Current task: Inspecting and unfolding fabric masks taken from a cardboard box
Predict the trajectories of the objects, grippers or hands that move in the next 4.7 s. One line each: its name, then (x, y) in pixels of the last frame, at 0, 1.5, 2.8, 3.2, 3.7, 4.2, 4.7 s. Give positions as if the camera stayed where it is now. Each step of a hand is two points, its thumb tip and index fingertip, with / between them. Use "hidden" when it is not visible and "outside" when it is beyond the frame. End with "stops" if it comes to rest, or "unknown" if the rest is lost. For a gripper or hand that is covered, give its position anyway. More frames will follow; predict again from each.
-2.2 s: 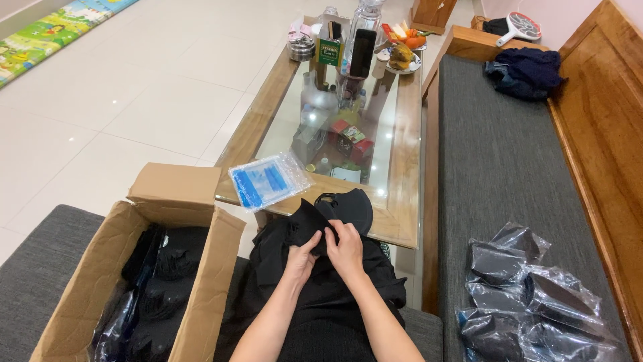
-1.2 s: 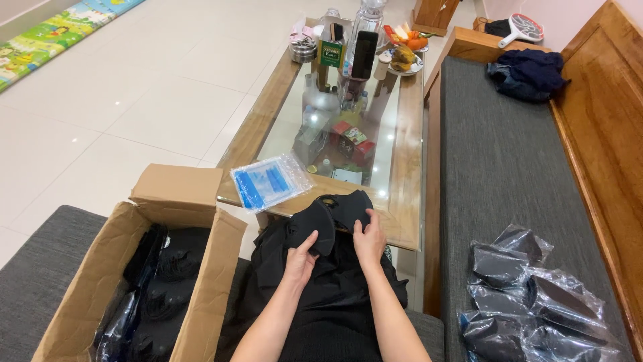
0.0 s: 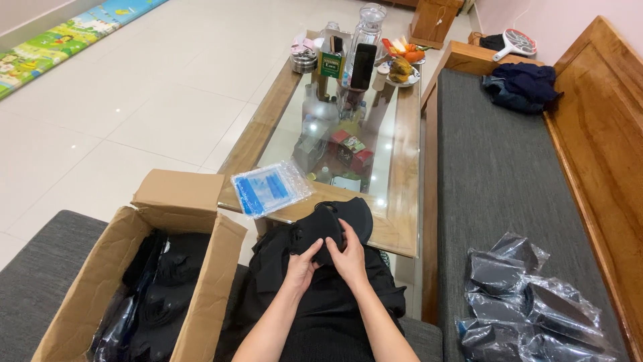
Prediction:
black fabric mask: (318, 231) (313, 230) (351, 216) stops
right hand: (328, 239)/(339, 220) (335, 231)/(332, 225) (352, 229)/(359, 221) (353, 229)/(359, 221) (328, 239)/(339, 219) (335, 232)/(344, 210) (333, 231)/(334, 221)

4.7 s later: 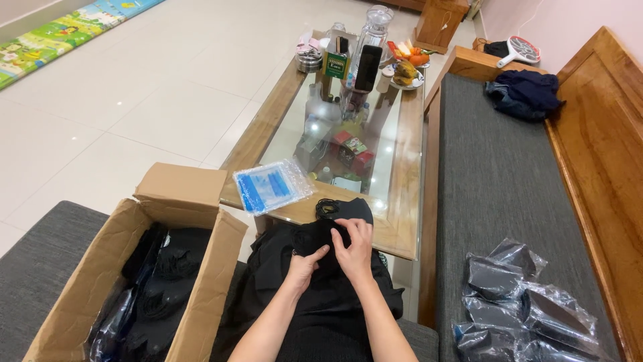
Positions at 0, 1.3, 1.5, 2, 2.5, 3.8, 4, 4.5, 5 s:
black fabric mask: (318, 234) (352, 216) stops
left hand: (334, 246)/(322, 233) (320, 241)/(314, 234) (319, 242)/(314, 235) (321, 241)/(314, 232) (321, 239)/(314, 231) (334, 251)/(324, 238) (334, 251)/(324, 238) (329, 248)/(321, 236) (322, 243)/(309, 230)
right hand: (334, 229)/(336, 219) (359, 229)/(370, 220) (358, 229)/(365, 219) (359, 229)/(362, 219) (344, 229)/(351, 219) (334, 233)/(341, 213) (336, 232)/(339, 215) (329, 237)/(332, 229) (333, 231)/(330, 226)

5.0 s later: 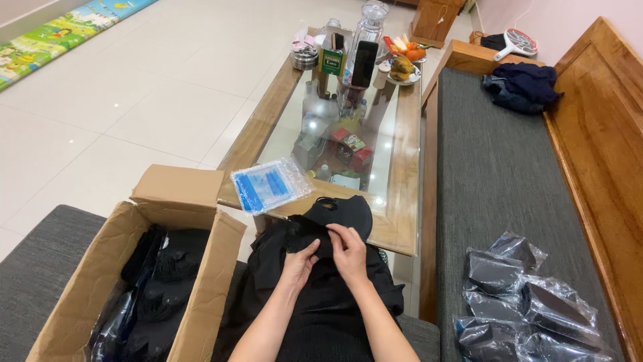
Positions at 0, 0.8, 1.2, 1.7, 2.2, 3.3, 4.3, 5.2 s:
black fabric mask: (311, 228) (351, 214) (351, 213) (351, 214) (351, 214) (351, 214) hidden hidden
black fabric mask: hidden hidden hidden hidden (319, 228) (314, 229) (348, 212) (348, 213)
right hand: (331, 229)/(328, 224) (359, 225)/(370, 217) (357, 224)/(372, 217) (356, 225)/(371, 219) (329, 234)/(339, 215) (324, 235)/(326, 227) (355, 225)/(356, 223) (358, 224)/(361, 217)

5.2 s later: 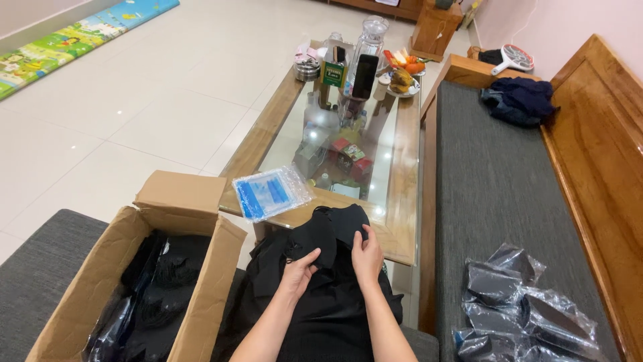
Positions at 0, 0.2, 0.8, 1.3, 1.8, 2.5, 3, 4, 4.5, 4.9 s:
black fabric mask: hidden hidden (322, 238) (321, 243) (309, 236) (349, 219) stops
left hand: (321, 251)/(311, 239) (323, 249)/(313, 237) (326, 254)/(319, 243) (329, 258)/(325, 250) (320, 251)/(313, 241) (318, 250)/(309, 240) (315, 248)/(306, 238) (321, 249)/(316, 239) (328, 254)/(324, 246) (327, 254)/(325, 247)
right hand: (359, 233)/(362, 227) (341, 235)/(349, 226) (333, 241)/(344, 220) (337, 237)/(336, 230) (329, 245)/(328, 238) (359, 233)/(361, 232) (358, 232)/(362, 231) (330, 244)/(336, 227) (334, 237)/(339, 218) (334, 238)/(334, 228)

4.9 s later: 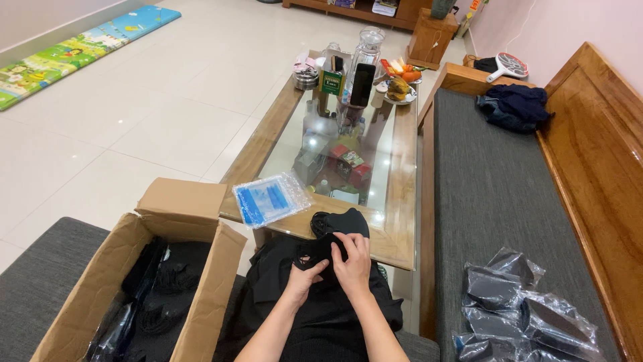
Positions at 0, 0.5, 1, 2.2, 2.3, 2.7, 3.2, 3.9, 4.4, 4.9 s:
black fabric mask: (320, 246) (312, 240) (341, 222) (348, 225) (348, 225) (348, 225) (348, 225) (348, 225) hidden hidden
black fabric mask: hidden hidden hidden hidden (322, 244) (323, 246) (322, 248) (314, 237) (345, 225) (345, 226)
left hand: (327, 261)/(325, 253) (321, 257)/(314, 247) (317, 253)/(306, 251) (327, 255)/(316, 249) (330, 256)/(319, 249) (331, 255)/(321, 251) (336, 260)/(326, 255) (325, 254)/(314, 248) (313, 252)/(302, 252) (319, 253)/(307, 252)
right hand: (334, 244)/(334, 234) (330, 250)/(330, 243) (350, 237)/(353, 234) (343, 241)/(353, 230) (335, 248)/(346, 232) (336, 253)/(344, 234) (340, 244)/(341, 234) (329, 246)/(331, 244) (351, 236)/(354, 234) (351, 239)/(358, 229)

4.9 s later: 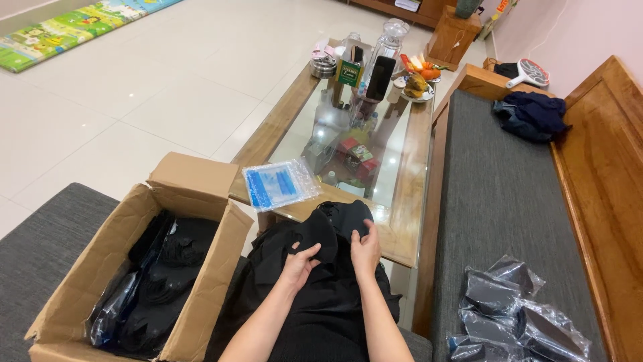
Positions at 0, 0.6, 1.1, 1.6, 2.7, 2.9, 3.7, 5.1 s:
black fabric mask: hidden hidden (326, 232) (326, 234) (316, 234) (345, 212) (352, 219) (354, 220)
left hand: (322, 243)/(310, 241) (322, 243)/(320, 235) (325, 247)/(324, 240) (328, 250)/(327, 241) (328, 248)/(318, 241) (321, 245)/(312, 242) stops
right hand: (355, 232)/(363, 223) (354, 229)/(360, 221) (335, 240)/(341, 226) (339, 237)/(343, 220) (333, 234)/(329, 228) (353, 225)/(353, 224) (356, 231)/(364, 223) (332, 240)/(333, 233)

